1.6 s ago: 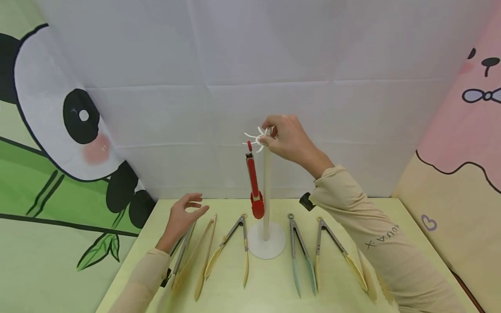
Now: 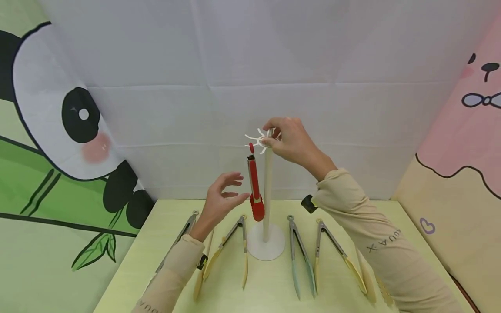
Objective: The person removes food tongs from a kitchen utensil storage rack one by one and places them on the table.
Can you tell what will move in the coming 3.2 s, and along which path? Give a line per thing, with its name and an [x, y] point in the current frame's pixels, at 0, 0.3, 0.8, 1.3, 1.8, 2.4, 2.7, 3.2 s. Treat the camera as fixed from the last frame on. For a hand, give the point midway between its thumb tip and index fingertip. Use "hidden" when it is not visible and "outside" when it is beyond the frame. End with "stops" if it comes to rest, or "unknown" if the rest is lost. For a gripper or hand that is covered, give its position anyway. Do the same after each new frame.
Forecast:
red silicone-tipped tongs: [254, 183] [254, 184] [254, 186] [247, 187] [239, 189] [218, 196] [210, 198] hidden
left hand: [238, 184] [244, 183] [247, 184] [241, 184] [232, 188] [211, 193] [204, 195] unknown

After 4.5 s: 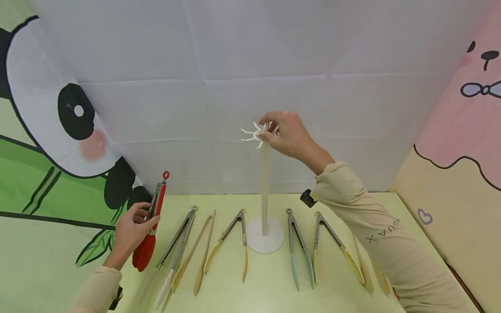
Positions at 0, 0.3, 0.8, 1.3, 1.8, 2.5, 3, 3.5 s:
red silicone-tipped tongs: [153, 219] [147, 228] [146, 235] [149, 238] [149, 246] [154, 247] [152, 251] [159, 231]
left hand: [149, 210] [145, 216] [144, 224] [146, 230] [146, 235] [151, 239] [152, 232] unknown
right hand: [251, 131] [252, 131] [251, 131] [252, 132] [252, 132] [255, 125] [279, 141] unknown

